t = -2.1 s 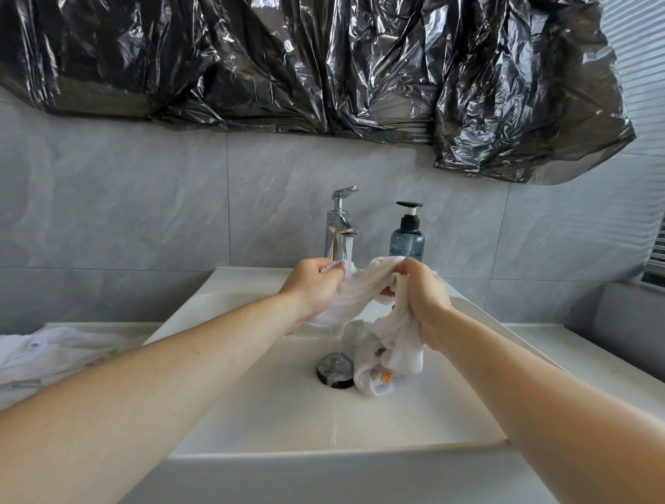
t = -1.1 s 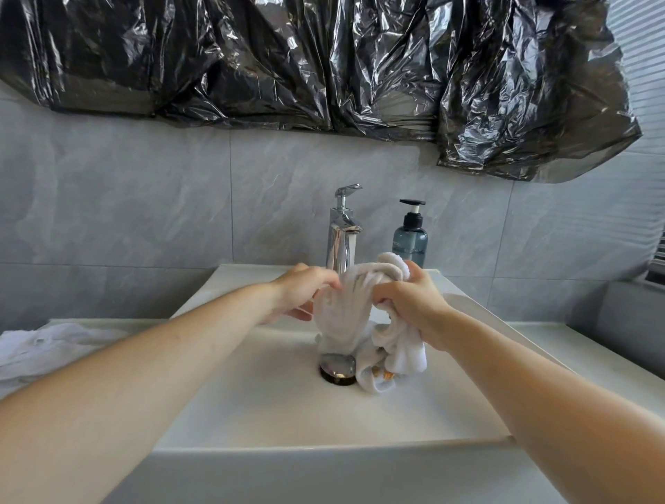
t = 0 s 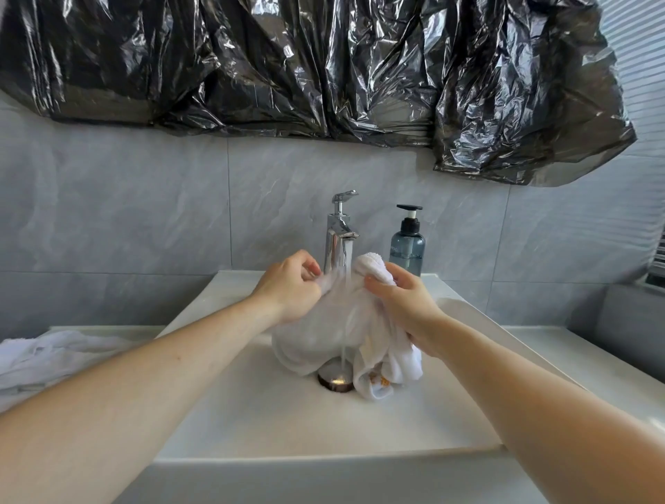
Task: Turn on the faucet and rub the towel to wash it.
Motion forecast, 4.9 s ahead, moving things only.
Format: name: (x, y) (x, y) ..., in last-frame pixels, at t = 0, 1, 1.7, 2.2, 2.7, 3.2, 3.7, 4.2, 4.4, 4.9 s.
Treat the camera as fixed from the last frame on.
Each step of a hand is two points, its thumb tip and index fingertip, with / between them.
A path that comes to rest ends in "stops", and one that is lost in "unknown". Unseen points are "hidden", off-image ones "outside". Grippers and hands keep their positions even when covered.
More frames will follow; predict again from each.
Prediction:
white towel with orange logo: (353, 327) (347, 330) (342, 330) (345, 329) (344, 327) (355, 331) (354, 338) (366, 327) (368, 323) (357, 326)
left hand: (330, 276)/(321, 277) (313, 295)/(324, 255) (314, 262)/(301, 271) (329, 283)/(307, 280) (321, 255)/(294, 280) (332, 302)/(326, 296) (314, 292)/(320, 293) (353, 327)/(334, 308) (336, 316)/(334, 325) (314, 266)/(319, 283)
right hand: (366, 281)/(361, 280) (361, 288)/(343, 281) (344, 296)/(343, 301) (359, 277)/(353, 289) (361, 269)/(362, 301) (376, 266)/(365, 288) (333, 314)/(356, 289) (383, 286)/(365, 280) (393, 281)/(369, 267) (364, 289)/(376, 277)

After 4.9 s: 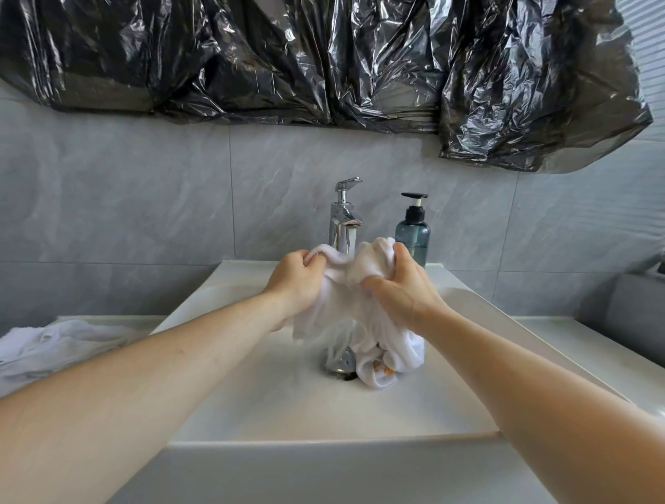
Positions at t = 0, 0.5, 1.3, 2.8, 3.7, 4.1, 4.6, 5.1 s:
white towel with orange logo: (361, 314) (372, 322) (374, 322) (358, 306) (336, 311) (330, 303) (334, 311) (337, 310)
left hand: (317, 254)/(322, 271) (352, 269)/(346, 260) (348, 263)/(328, 295) (310, 278)/(298, 268) (313, 255)/(306, 277) (317, 253)/(308, 279) (344, 281)/(336, 260) (346, 281)/(332, 272)
right hand: (368, 276)/(380, 264) (352, 292)/(370, 286) (364, 259)/(374, 284) (358, 272)/(350, 278) (362, 328)/(360, 322) (376, 268)/(375, 284) (376, 269)/(382, 286) (383, 264)/(383, 278)

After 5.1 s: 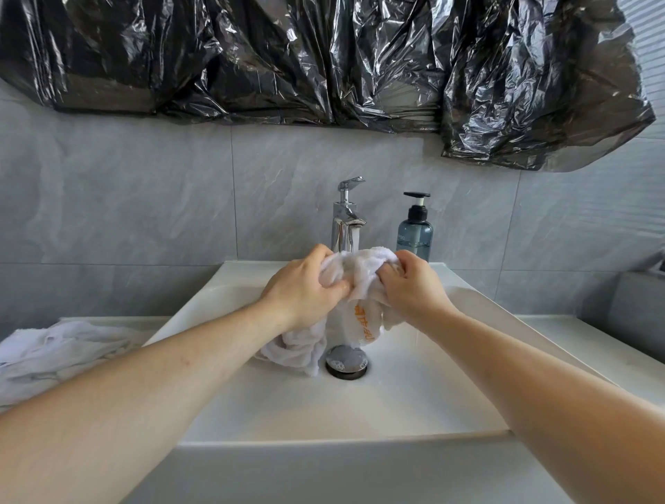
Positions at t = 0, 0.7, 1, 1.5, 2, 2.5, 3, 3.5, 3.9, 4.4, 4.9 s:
white towel with orange logo: (341, 310) (338, 308) (337, 325) (356, 317) (344, 319) (359, 314) (366, 301) (348, 310) (350, 313) (356, 319) (360, 312)
left hand: (349, 281)/(336, 271) (335, 239)/(313, 270) (343, 261)/(334, 270) (365, 280)/(344, 253) (320, 284)/(324, 285) (349, 289)/(347, 258) (369, 324)/(350, 293) (319, 295)/(333, 274) (335, 273)/(334, 254) (357, 294)/(335, 296) (332, 298)/(336, 292)
right hand: (386, 263)/(387, 277) (372, 269)/(373, 275) (340, 306)/(350, 281) (392, 265)/(378, 265) (356, 303)/(365, 284) (356, 292)/(361, 285) (379, 290)/(370, 270) (351, 326)/(382, 262) (343, 336)/(358, 299) (367, 285)/(367, 282) (370, 298)/(363, 272)

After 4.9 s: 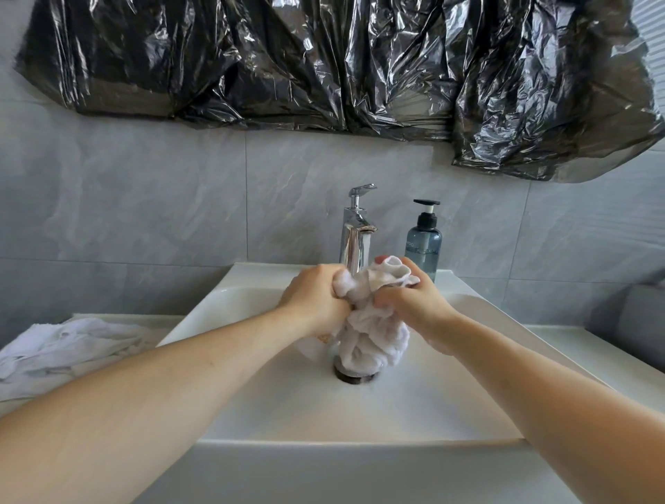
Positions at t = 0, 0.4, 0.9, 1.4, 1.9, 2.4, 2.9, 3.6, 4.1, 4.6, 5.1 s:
white towel with orange logo: (369, 317) (366, 314) (364, 308) (365, 319) (380, 349) (372, 355) (361, 313) (359, 330) (357, 292) (374, 288) (371, 293)
left hand: (341, 302)/(345, 297) (340, 280)/(351, 274) (353, 323)/(355, 265) (339, 318)/(345, 297) (347, 341)/(352, 304) (344, 319)/(346, 320) (331, 261)/(326, 271) (352, 304)/(342, 310) (348, 261)/(348, 262) (358, 297)/(364, 303) (373, 268)/(380, 275)
right hand: (379, 304)/(373, 277) (349, 335)/(352, 316) (384, 311)/(379, 287) (383, 307)/(387, 265) (384, 390)/(412, 321) (380, 353)/(404, 317) (398, 297)/(391, 273) (365, 291)/(373, 264) (340, 296)/(355, 271) (374, 288)/(376, 281) (349, 321)/(349, 302)

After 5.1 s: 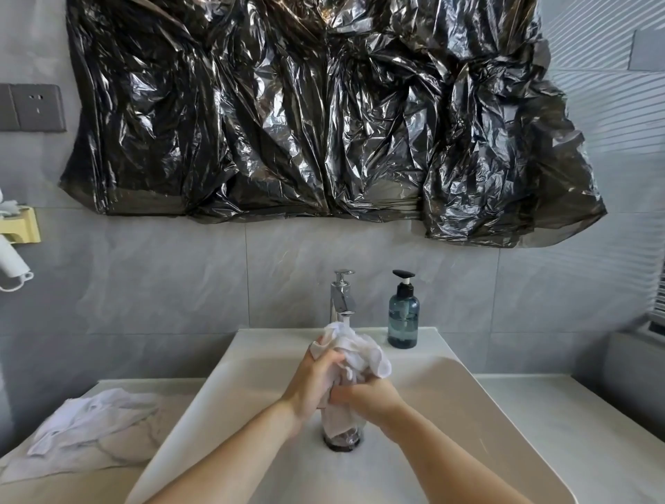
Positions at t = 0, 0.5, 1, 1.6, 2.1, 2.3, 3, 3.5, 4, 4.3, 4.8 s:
white towel with orange logo: (349, 372) (341, 375) (335, 379) (336, 381) (340, 371) (346, 366) (340, 374) (333, 382) (350, 374) (337, 379) (339, 378)
left hand: (348, 355)/(357, 355) (370, 371)/(321, 341) (319, 359)/(329, 355) (347, 360)/(332, 355) (322, 353)/(317, 352) (327, 336)/(332, 340) (334, 338)/(333, 349) (339, 351)/(330, 352) (340, 337)/(329, 337) (338, 354)/(323, 348) (328, 357)/(331, 348)
right hand: (331, 398)/(333, 378) (335, 378)/(320, 360) (330, 401)/(332, 369) (348, 388)/(347, 351) (343, 401)/(345, 361) (364, 385)/(363, 351) (331, 397)/(334, 366) (338, 393)/(347, 342) (354, 373)/(355, 351) (340, 392)/(344, 344) (347, 426)/(321, 415)

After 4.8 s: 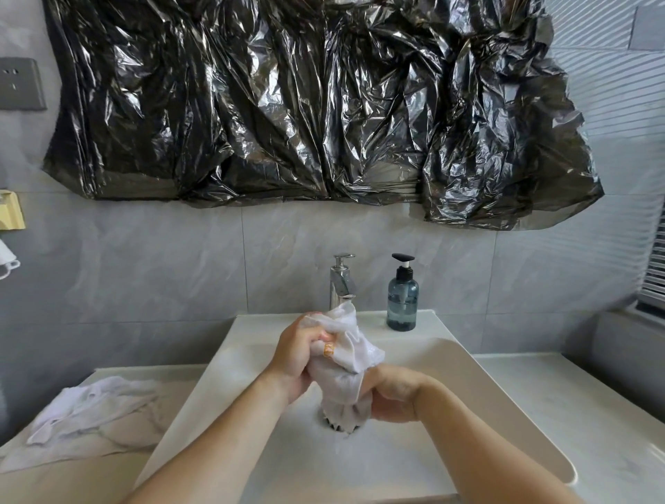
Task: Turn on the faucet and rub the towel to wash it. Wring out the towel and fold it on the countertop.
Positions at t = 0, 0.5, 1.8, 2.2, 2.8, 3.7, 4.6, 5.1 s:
white towel with orange logo: (343, 361) (342, 368) (344, 351) (331, 345) (352, 358) (376, 398) (347, 390) (326, 399)
left hand: (331, 341)/(334, 331) (343, 350)/(345, 327) (341, 352)/(338, 325) (329, 318)/(329, 332) (351, 309)/(338, 256) (356, 428)/(348, 390) (276, 301)/(272, 321) (321, 286)/(294, 300)
right hand: (352, 406)/(325, 396) (340, 393)/(339, 374) (344, 369)/(349, 347) (328, 385)/(353, 315) (355, 377)/(348, 348) (371, 354)/(383, 403) (385, 304)/(430, 325) (394, 435)/(390, 384)

